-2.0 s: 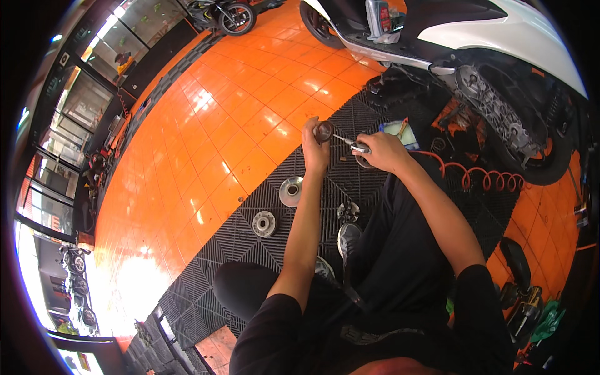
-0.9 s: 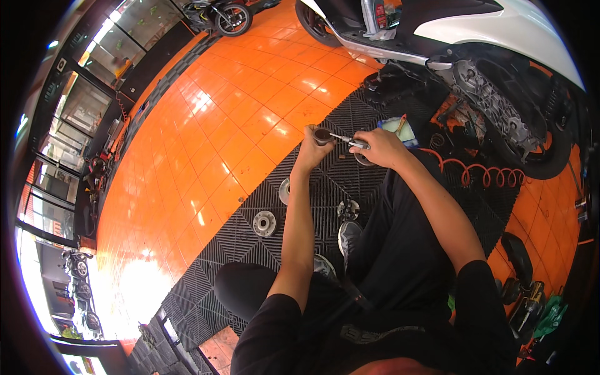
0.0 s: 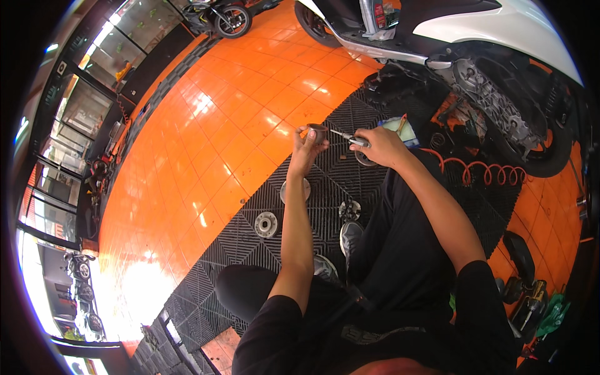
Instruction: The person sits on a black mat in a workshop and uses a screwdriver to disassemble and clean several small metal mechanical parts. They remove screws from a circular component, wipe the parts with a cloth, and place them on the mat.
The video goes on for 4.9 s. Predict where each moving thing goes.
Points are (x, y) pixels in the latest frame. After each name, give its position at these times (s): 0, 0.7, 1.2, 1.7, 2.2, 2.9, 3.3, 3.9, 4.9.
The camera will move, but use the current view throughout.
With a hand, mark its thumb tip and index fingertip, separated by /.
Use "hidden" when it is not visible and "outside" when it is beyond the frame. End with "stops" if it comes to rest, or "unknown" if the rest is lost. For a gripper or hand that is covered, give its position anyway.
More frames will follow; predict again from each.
left hand: (309, 129)/(315, 128) (300, 127)/(317, 131) (301, 127)/(318, 130) (308, 129)/(320, 134) (296, 128)/(305, 128) (310, 130)/(318, 129) (300, 129)/(313, 130) (291, 127)/(312, 126) (303, 121)/(317, 123)

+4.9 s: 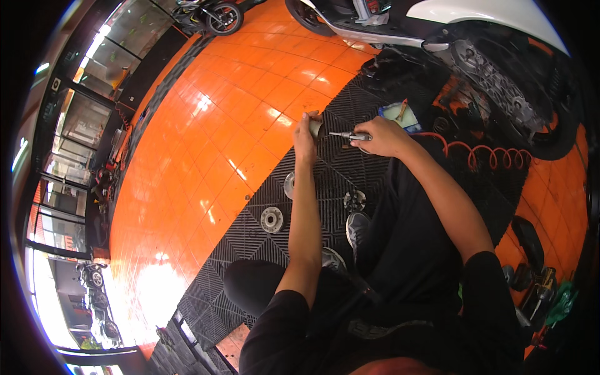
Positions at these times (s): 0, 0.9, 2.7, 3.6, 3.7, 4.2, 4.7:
metal cylindrical sleeve: (315, 127) (329, 128) (386, 125) (499, 226) (505, 254) hidden hidden
air blow gun with coiled red hose: (359, 136) (353, 127) (479, 169) (479, 169) (479, 169) (447, 167) (376, 117)
left hand: (302, 113)/(316, 114) (321, 114)/(338, 105) (366, 107)/(393, 102) (427, 143)/(440, 139) (440, 147)/(450, 143) (446, 154)/(464, 152) (345, 119)/(352, 125)
right hand: (355, 143)/(358, 136) (369, 138)/(364, 113) unknown

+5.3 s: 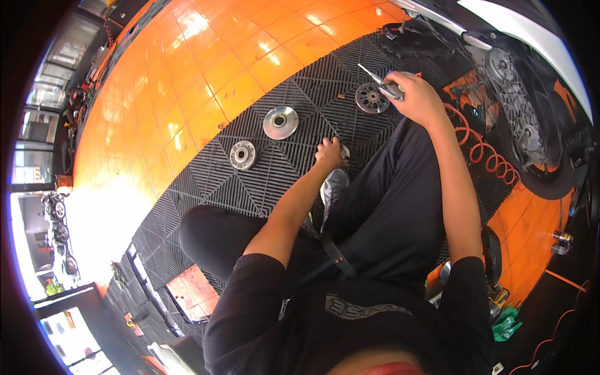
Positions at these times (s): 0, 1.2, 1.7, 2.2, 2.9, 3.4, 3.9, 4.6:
air blow gun with coiled red hose: (389, 89) (387, 84) (388, 85) (388, 84) (391, 84) (394, 87) (393, 86) (366, 104)
bunch of small dark roller weights: (341, 152) (337, 135) (339, 133) (339, 135) (332, 126) (332, 133) (334, 137) (298, 65)
left hand: (347, 167)/(334, 142) (344, 151)/(335, 138) (341, 149)/(333, 136) (339, 149)/(337, 137) (329, 120)/(325, 124) (331, 131)/(319, 134) (337, 145)/(328, 141) (294, 55)/(308, 63)
right hand: (388, 91)/(389, 81) (383, 91)/(386, 81) (389, 95)/(386, 82) (390, 95)/(386, 82) (390, 94)/(389, 81) (392, 95)/(390, 84) (388, 96)/(390, 88) (353, 113)/(362, 105)

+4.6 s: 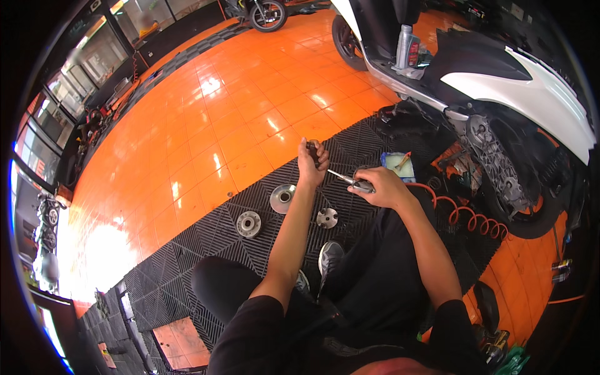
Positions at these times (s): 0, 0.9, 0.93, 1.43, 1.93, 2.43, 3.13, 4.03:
bunch of small dark roller weights: (313, 153) (310, 159) (310, 159) (312, 156) (306, 160) (309, 158) (316, 160) (325, 164)
left hand: (303, 139)/(315, 147) (301, 140)/(310, 149) (302, 140)/(311, 150) (302, 141)/(310, 147) (291, 143)/(305, 156) (304, 142)/(309, 150) (310, 142)/(314, 152) (321, 145)/(324, 156)

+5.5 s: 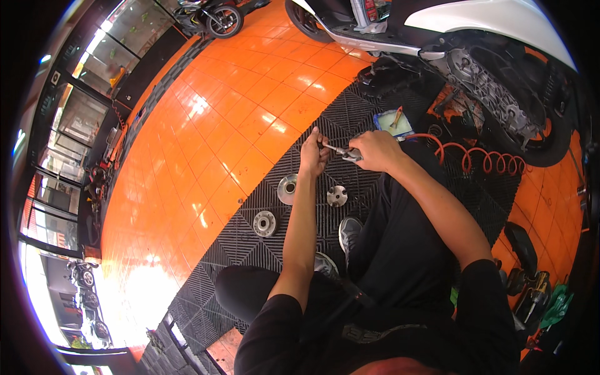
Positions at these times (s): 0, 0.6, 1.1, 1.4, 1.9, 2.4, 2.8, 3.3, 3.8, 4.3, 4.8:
left hand: (314, 127)/(319, 139) (309, 126)/(317, 140) (310, 126)/(317, 139) (310, 126)/(318, 142) (322, 128)/(327, 147) (328, 131)/(329, 149) (310, 128)/(317, 144) (312, 132)/(320, 142) (317, 132)/(324, 142) (319, 132)/(327, 144) (320, 132)/(332, 144)

